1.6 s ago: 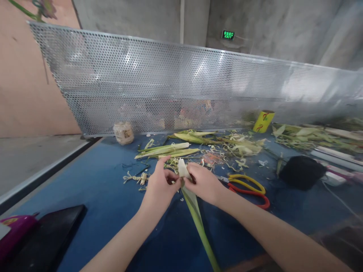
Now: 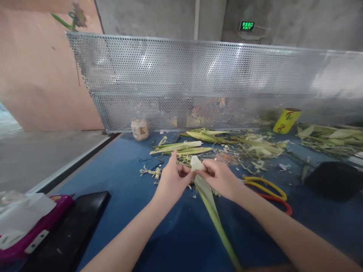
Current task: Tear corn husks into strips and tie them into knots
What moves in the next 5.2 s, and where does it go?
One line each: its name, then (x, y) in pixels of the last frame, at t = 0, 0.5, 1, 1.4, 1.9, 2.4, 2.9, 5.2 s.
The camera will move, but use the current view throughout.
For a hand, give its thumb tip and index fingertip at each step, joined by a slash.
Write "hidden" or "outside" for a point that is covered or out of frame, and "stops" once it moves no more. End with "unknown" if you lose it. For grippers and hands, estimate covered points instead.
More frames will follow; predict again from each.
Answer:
long corn husk split into strips: (211, 206) (199, 185) (195, 200) (205, 198) (209, 210) (200, 204) (200, 205) (196, 210)
left hand: (195, 173)/(175, 150) (185, 167)/(175, 148) (185, 164)/(178, 151) (191, 171)/(185, 158) (201, 172)/(195, 157) (203, 171)/(190, 156) (202, 173)/(191, 158) (195, 171)/(189, 163)
right hand: (198, 172)/(207, 177) (215, 155)/(217, 165) (262, 131)/(258, 146) (189, 169)/(194, 170) (198, 169)/(204, 174) (199, 168)/(204, 175) (197, 171)/(199, 178) unknown

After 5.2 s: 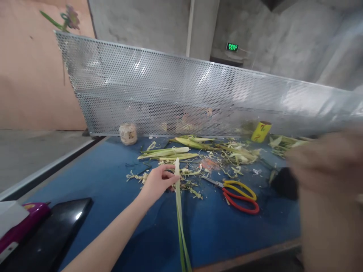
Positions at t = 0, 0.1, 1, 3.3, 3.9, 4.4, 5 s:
long corn husk split into strips: (179, 212) (180, 210) (190, 213) (222, 193) (212, 199) (207, 203) (214, 202)
wide pale green corn husk: hidden hidden hidden (186, 122) (191, 195) (189, 209) (182, 204)
left hand: (180, 176)/(176, 168) (182, 176)/(177, 168) (188, 184)/(180, 160) (185, 121)/(186, 112) (189, 160)/(179, 150) (177, 169)/(176, 153) (182, 177)/(181, 160)

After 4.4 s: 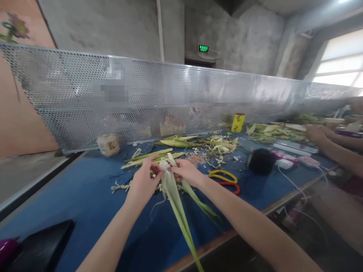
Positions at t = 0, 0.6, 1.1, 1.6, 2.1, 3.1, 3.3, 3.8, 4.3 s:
long corn husk split into strips: (193, 196) (198, 193) (201, 191) (201, 190) (199, 196) (200, 197) (202, 189) (223, 156) (186, 200)
wide pale green corn husk: (178, 206) (169, 202) (174, 199) (182, 199) (176, 203) (167, 211) (167, 213) (168, 221) (168, 214)
left hand: (161, 170)/(158, 155) (167, 177)/(165, 161) (161, 174)/(160, 163) (114, 146)/(122, 138) (214, 120)/(212, 115) (157, 180)/(152, 171) (159, 185)/(156, 173) (164, 190)/(163, 177) (154, 178)/(149, 172)
right hand: (166, 170)/(171, 169) (170, 167)/(172, 165) (174, 166)/(176, 165) (175, 169)/(177, 167) (171, 177)/(172, 174) (172, 174)/(171, 177) (179, 165)/(177, 166) (204, 132)/(205, 135) (154, 181)/(164, 181)

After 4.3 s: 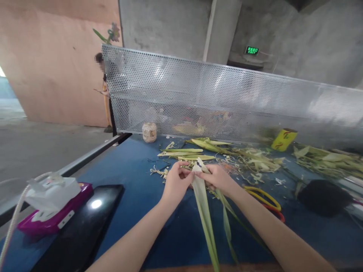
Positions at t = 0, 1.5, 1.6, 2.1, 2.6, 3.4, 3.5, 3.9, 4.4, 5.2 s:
long corn husk split into strips: (225, 206) (233, 217) (233, 219) (234, 210) (234, 208) (230, 207) (231, 205) (233, 203) (232, 203) (241, 178)
wide pale green corn husk: (204, 212) (216, 220) (216, 222) (214, 209) (209, 207) (203, 196) (203, 198) (203, 197) (204, 201) (229, 153)
left hand: (195, 173)/(189, 166) (203, 182)/(196, 169) (203, 182)/(196, 169) (205, 176)/(196, 167) (210, 178)/(197, 166) (211, 180)/(190, 163) (209, 182)/(192, 164) (205, 181)/(192, 165) (207, 182)/(198, 168) (188, 162)/(175, 153)
right hand: (194, 175)/(202, 179) (205, 182)/(205, 183) (206, 183)/(206, 186) (208, 175)/(207, 177) (208, 176)/(209, 178) (208, 175)/(209, 175) (209, 172)/(211, 174) (212, 173)/(214, 175) (212, 172)/(215, 171) (245, 147)/(252, 151)

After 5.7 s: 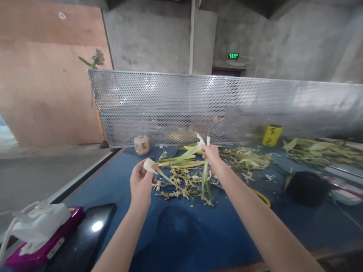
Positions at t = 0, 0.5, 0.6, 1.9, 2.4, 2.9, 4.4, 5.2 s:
long corn husk split into strips: (205, 174) (197, 176) (202, 176) (218, 206) (216, 206) (209, 212) (203, 214) (198, 214)
wide pale green corn husk: (187, 154) (177, 161) (182, 162) stops
left hand: (157, 164)/(150, 160) (159, 166)/(155, 165) (160, 166)/(156, 165) (192, 182)/(188, 164) (198, 172)/(189, 160) (192, 172)/(185, 165) (186, 171)/(187, 164) (190, 175)/(189, 165)
right hand: (201, 142)/(200, 142) (187, 149)/(186, 149) (187, 149)/(186, 150) (193, 187)/(194, 188) (192, 172)/(192, 185) (187, 176)/(187, 190) (191, 177)/(193, 198) (186, 181)/(184, 195)

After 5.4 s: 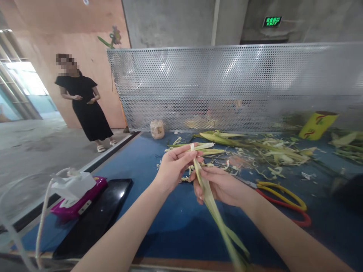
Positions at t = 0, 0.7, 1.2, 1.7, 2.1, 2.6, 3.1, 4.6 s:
long corn husk split into strips: (210, 199) (199, 195) (197, 196) (203, 196) (202, 191) (204, 178) (201, 180) (196, 172)
left hand: (198, 152)/(198, 145) (187, 145)/(188, 138) (191, 148)/(191, 140) (191, 147)/(190, 139) (182, 144)/(178, 138) (204, 168)/(197, 144) (189, 148)/(192, 139) (168, 135)/(177, 133)
right hand: (198, 168)/(193, 179) (196, 176)/(189, 184) (195, 191)/(191, 184) (192, 186)/(188, 188) (193, 183)/(186, 185) (199, 174)/(201, 177) (195, 179)/(195, 187) (198, 179)/(197, 187)

